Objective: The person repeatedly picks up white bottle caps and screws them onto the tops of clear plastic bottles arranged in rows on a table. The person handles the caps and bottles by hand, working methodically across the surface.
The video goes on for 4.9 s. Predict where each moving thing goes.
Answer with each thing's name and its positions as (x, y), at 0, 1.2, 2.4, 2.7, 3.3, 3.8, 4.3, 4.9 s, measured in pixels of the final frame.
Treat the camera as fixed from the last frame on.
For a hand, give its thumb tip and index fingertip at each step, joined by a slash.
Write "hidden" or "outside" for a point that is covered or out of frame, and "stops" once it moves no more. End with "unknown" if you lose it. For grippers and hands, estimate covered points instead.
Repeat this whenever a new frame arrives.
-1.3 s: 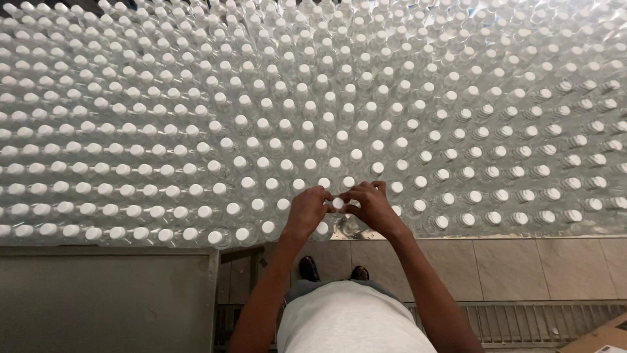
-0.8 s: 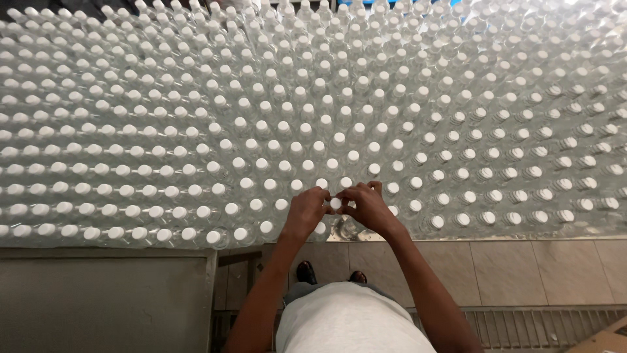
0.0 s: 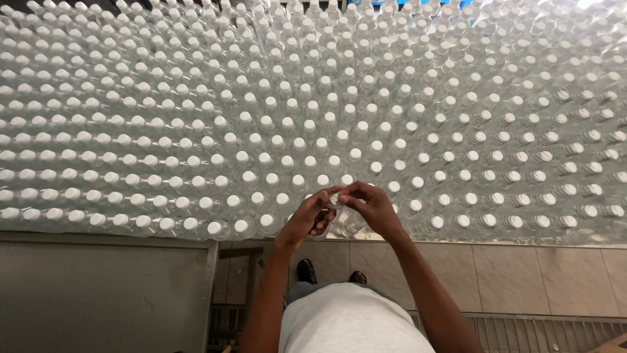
white bottle cap: (334, 199) (322, 225) (324, 229) (324, 229) (322, 229) (319, 227) (317, 224) (311, 222)
left hand: (326, 190)/(342, 191) (319, 223)/(307, 223) (314, 229)/(314, 222) (317, 229)/(315, 216) (317, 229)/(316, 217) (316, 230)/(314, 214) (319, 231)/(314, 215) (293, 258)/(310, 245)
right hand: (341, 199)/(341, 194) (322, 224)/(322, 213) (322, 230)/(316, 227) (322, 231)/(318, 219) (322, 233)/(322, 220) (322, 231)/(320, 217) (321, 234)/(322, 218) (319, 281)/(313, 260)

